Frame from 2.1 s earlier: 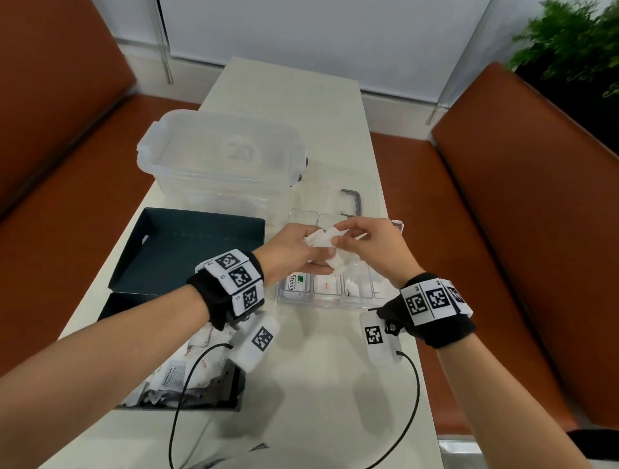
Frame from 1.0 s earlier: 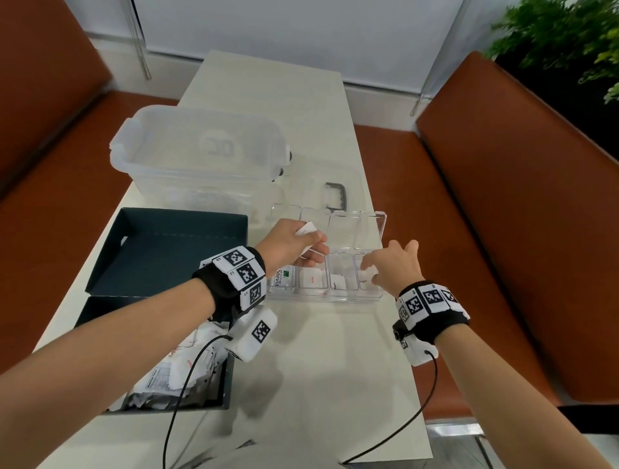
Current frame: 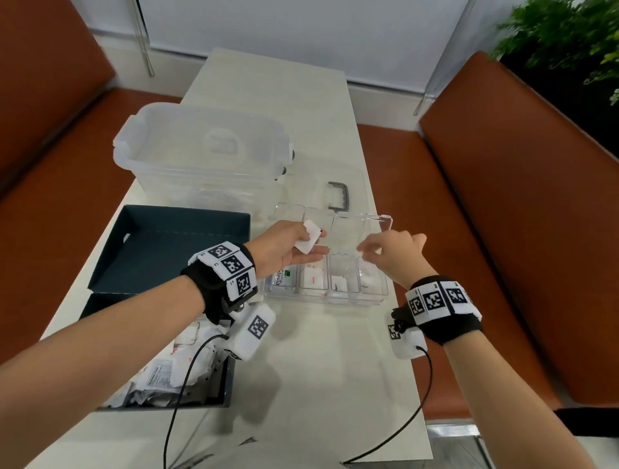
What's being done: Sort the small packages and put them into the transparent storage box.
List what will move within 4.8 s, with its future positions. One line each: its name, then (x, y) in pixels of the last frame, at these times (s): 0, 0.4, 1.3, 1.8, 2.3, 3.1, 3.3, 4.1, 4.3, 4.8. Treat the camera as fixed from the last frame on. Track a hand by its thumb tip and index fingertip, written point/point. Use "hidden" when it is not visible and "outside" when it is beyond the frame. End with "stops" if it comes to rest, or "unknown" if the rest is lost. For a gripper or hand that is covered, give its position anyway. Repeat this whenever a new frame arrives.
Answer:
small white packet: (309, 236) (333, 237) (337, 279) (342, 285) hidden hidden hidden hidden hidden hidden
white sachet with red print: hidden hidden hidden hidden hidden hidden hidden (132, 298) (125, 308) (162, 278)
left hand: (307, 236)/(324, 236) (326, 245)/(328, 239) (313, 252)/(322, 251) (290, 247)/(299, 245) (173, 317)/(178, 319) (145, 394)/(159, 337) (145, 396)/(154, 361) (147, 318)/(125, 319) (140, 326)/(124, 324) (177, 319)/(174, 314)
right hand: (364, 246)/(356, 247) (340, 228)/(337, 229) (330, 278)/(331, 277) (337, 240)/(332, 245) (192, 313)/(185, 313) (202, 376)/(188, 327) (195, 384)/(186, 335) (179, 356)/(196, 353) (190, 325)/(195, 325) (155, 291)/(168, 289)

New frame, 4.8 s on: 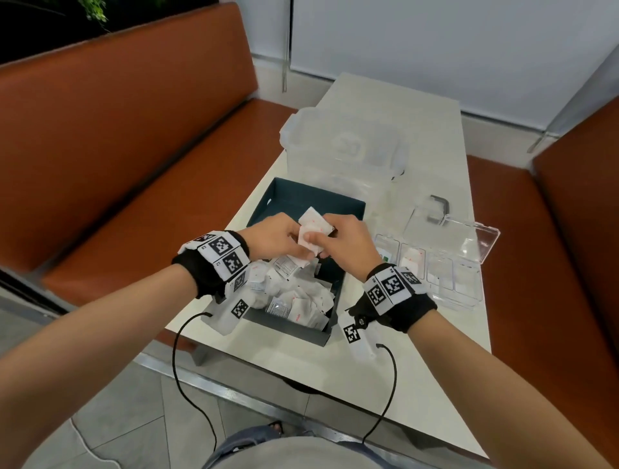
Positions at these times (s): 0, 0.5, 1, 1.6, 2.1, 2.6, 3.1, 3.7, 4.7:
white sachet with red print: (313, 223) (349, 201) (382, 193) (429, 224) (419, 246) (414, 259) stops
white and green Stevia sachet: hidden (317, 223) (360, 219) (386, 238) (371, 240) stops
left hand: (314, 257)/(310, 254) (335, 190)/(341, 194) (384, 199)/(393, 197) (408, 236)/(412, 234) (391, 232)/(396, 231) stops
right hand: (305, 233)/(311, 235) (345, 204)/(337, 201) (377, 213)/(379, 205) (438, 227)/(436, 223) (427, 242)/(423, 241) (422, 248)/(423, 251) (412, 258)/(406, 255) (413, 253)/(411, 254) (413, 247)/(403, 245)

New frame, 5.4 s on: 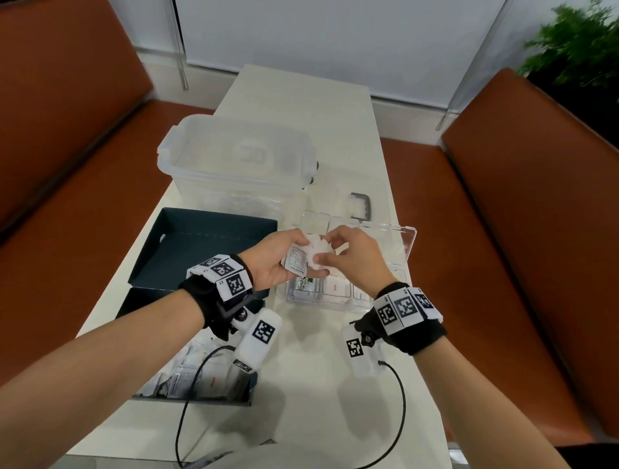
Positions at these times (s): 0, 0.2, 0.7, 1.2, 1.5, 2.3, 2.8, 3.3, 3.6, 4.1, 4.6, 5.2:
white sachet with red print: (317, 250) (325, 250) (328, 260) (337, 275) (335, 284) stops
small white packet: hidden hidden hidden hidden hidden (320, 251) (375, 262) (365, 280) (360, 289) hidden hidden hidden
white and green Stevia sachet: (295, 260) (293, 264) (300, 268) (291, 262) (291, 264) (299, 268) (298, 270) (297, 271) (301, 261) (311, 258) (321, 250) (306, 276)
left hand: (308, 245)/(325, 244) (314, 249)/(323, 246) (328, 252)/(335, 249) (314, 249)/(318, 251) (314, 250)/(320, 252) (318, 249)/(331, 254) (340, 240)/(342, 251) (326, 232)/(333, 250) (322, 220)/(334, 246) (318, 248)/(320, 230) (318, 246)/(321, 238) (294, 240)/(301, 237)
right hand: (314, 256)/(323, 242) (341, 241)/(340, 240) (329, 244)/(331, 237) (339, 264)/(340, 259) (335, 273)/(334, 270) (331, 230)/(326, 222) (375, 252)/(373, 252) (372, 276)/(366, 279) (363, 285)/(352, 275) (319, 240)/(321, 236) (330, 240)/(328, 230) (312, 259)/(307, 259)

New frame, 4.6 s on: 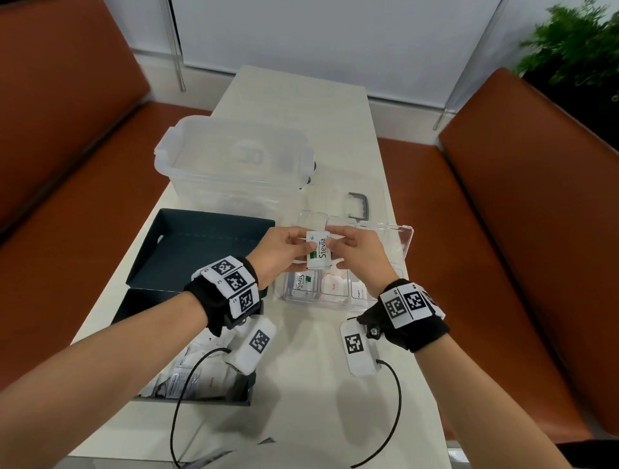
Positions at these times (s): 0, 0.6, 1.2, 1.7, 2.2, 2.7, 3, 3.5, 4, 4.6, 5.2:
white and green Stevia sachet: (318, 250) (304, 276) (302, 281) (307, 284) stops
bunch of white packets: hidden hidden hidden hidden hidden hidden hidden (209, 346) (187, 300) (272, 265) (296, 236)
left hand: (315, 246)/(319, 237) (292, 239)/(299, 237) (291, 239)/(299, 237) (270, 245)/(279, 243) (182, 335)/(194, 340) (191, 376)/(207, 347) (196, 368)/(202, 352) (208, 362)/(207, 337) (174, 309)/(180, 301) (231, 247)/(220, 241) (262, 222)/(271, 198)
right hand: (328, 239)/(325, 230) (310, 259)/(305, 259) (301, 282)/(298, 274) (311, 259)/(302, 250) (229, 346)/(227, 328) (233, 364)/(231, 348) (230, 368)/(227, 349) (211, 358)/(213, 346) (233, 293)/(217, 282) (274, 253)/(269, 248) (305, 234)/(299, 220)

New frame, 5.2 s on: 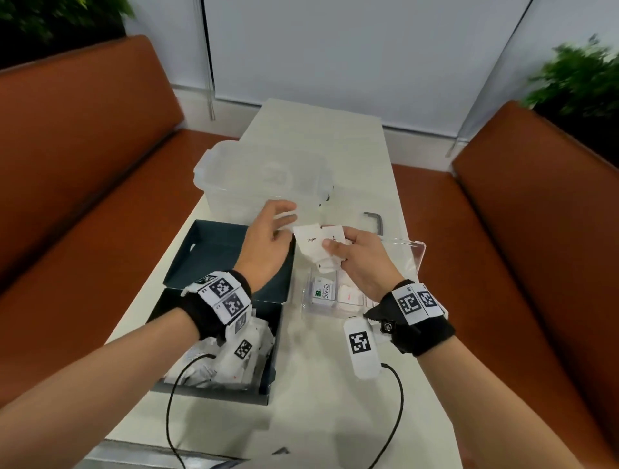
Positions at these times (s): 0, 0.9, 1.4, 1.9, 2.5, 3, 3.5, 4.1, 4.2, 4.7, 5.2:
bunch of white packets: (317, 245) (348, 260) (355, 264) (347, 264) (345, 265) (347, 266) (350, 264) (347, 262) (346, 263) (343, 259) (339, 261)
small white packet: hidden (356, 248) (400, 257) (402, 293) (398, 298) (400, 300) stops
small white packet: hidden hidden hidden hidden hidden hidden (367, 264) (364, 268) (366, 267) (366, 267) (380, 279)
left hand: (287, 231)/(297, 209) (375, 263)/(375, 253) (372, 265)/(373, 264) (364, 266)/(365, 263) (361, 266)/(364, 264) (365, 256)/(365, 262) (358, 273)/(370, 260) (362, 261)/(364, 256) (356, 258)/(361, 256) (363, 261)/(366, 257) (354, 259)/(354, 264)
right hand: (325, 242)/(320, 231) (359, 249)/(359, 246) (406, 252)/(408, 249) (409, 289)/(402, 296) (394, 306)/(388, 294) (393, 308)/(396, 304) (365, 255)/(365, 249) (367, 260)/(370, 260) (370, 260)/(373, 261) (366, 261)/(367, 256) (382, 274)/(380, 271)

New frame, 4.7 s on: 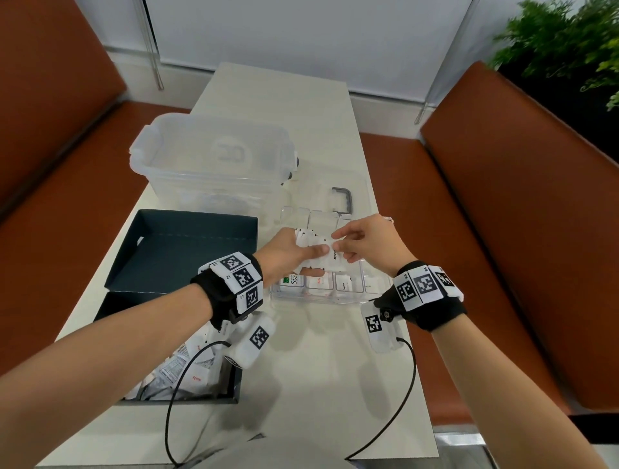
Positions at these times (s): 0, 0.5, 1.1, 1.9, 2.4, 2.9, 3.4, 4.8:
bunch of white packets: (309, 244) (304, 246) (306, 248) (301, 249) (307, 254) (303, 249) (302, 248) (294, 246)
small white packet: (332, 252) (349, 262) (344, 277) (343, 280) (345, 283) (345, 283) (345, 283) hidden
small white packet: hidden hidden hidden (311, 249) (320, 251) (327, 248) (335, 246) (344, 280)
left hand: (329, 246)/(333, 240) (320, 243)/(320, 248) (322, 244)/(321, 248) (316, 228)/(319, 242) (313, 245)/(328, 240) (327, 253)/(334, 242) (329, 240)/(335, 245) (313, 229)/(321, 242)
right hand: (333, 244)/(334, 238) (351, 256)/(349, 252) (336, 276)/(333, 270) (333, 281)/(336, 271) (319, 237)/(321, 226) (330, 233)/(329, 227) (335, 233)/(336, 233) (336, 280)/(332, 275)

